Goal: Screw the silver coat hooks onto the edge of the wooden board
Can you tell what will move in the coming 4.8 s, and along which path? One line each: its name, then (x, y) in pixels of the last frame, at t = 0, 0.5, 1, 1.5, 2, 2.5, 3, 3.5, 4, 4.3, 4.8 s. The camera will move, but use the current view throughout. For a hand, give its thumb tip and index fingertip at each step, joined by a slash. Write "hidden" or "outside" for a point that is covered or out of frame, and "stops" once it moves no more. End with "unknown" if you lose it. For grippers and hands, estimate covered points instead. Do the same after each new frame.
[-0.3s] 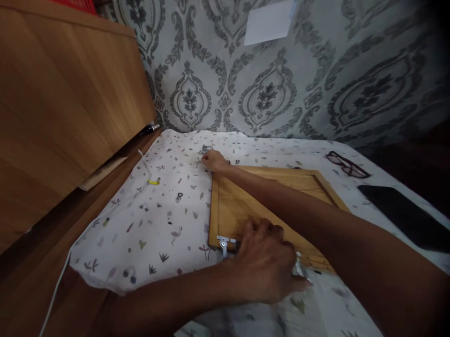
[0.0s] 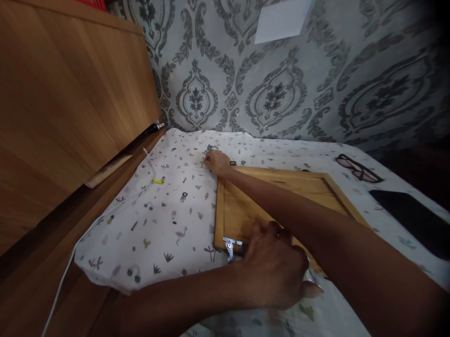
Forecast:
small screw: hidden (227, 162) (326, 235) (333, 255) (325, 266) (322, 269) (318, 273) (314, 264) (313, 265) hidden hidden
left hand: (325, 293)/(296, 262) (329, 295)/(296, 267) (318, 292)/(294, 267) (316, 291)/(297, 268) (317, 291)/(297, 270) stops

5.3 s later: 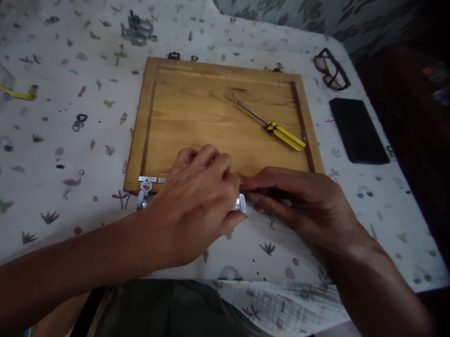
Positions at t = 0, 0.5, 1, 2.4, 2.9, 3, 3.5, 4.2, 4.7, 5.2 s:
right hand: (243, 199)/(241, 193) (249, 201)/(248, 189) (241, 191)/(243, 174) (237, 189)/(233, 175) unknown

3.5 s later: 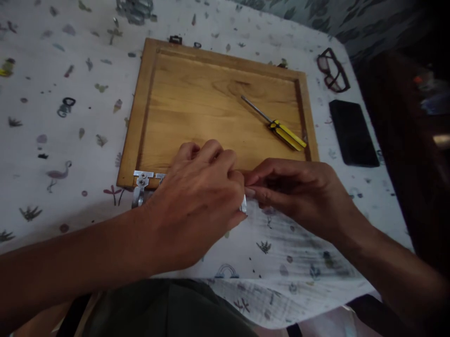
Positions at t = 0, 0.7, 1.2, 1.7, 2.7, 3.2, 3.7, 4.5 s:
right hand: (238, 195)/(249, 192) (246, 197)/(239, 196) (247, 195)/(241, 196) (248, 192)/(246, 195) (239, 188)/(246, 190) (249, 195)/(246, 198) (253, 204)/(244, 191) (249, 199)/(241, 188)

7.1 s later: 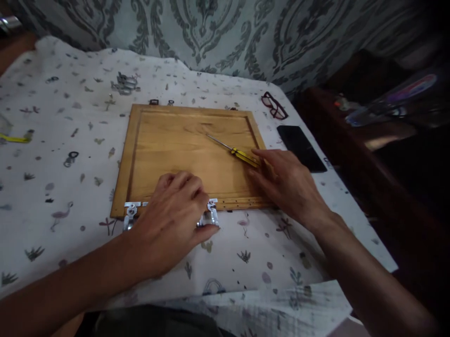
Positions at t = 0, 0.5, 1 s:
yellow and black screwdriver: (239, 154) (308, 159) (362, 188)
right hand: (251, 170)/(249, 154) (354, 148)/(346, 124) unknown

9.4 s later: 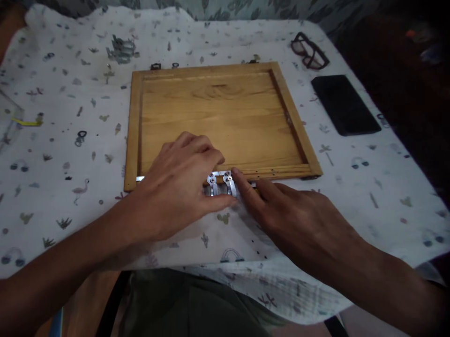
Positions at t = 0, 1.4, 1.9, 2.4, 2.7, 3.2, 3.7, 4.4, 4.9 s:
left hand: (233, 195)/(217, 178) (219, 199)/(206, 180) (229, 202)/(219, 176) (231, 192)/(223, 179) (232, 192)/(222, 180) (230, 190)/(217, 180) (229, 193)/(216, 182) (223, 205)/(202, 179) (223, 199)/(203, 181)
right hand: (278, 201)/(239, 172) (269, 200)/(236, 174) stops

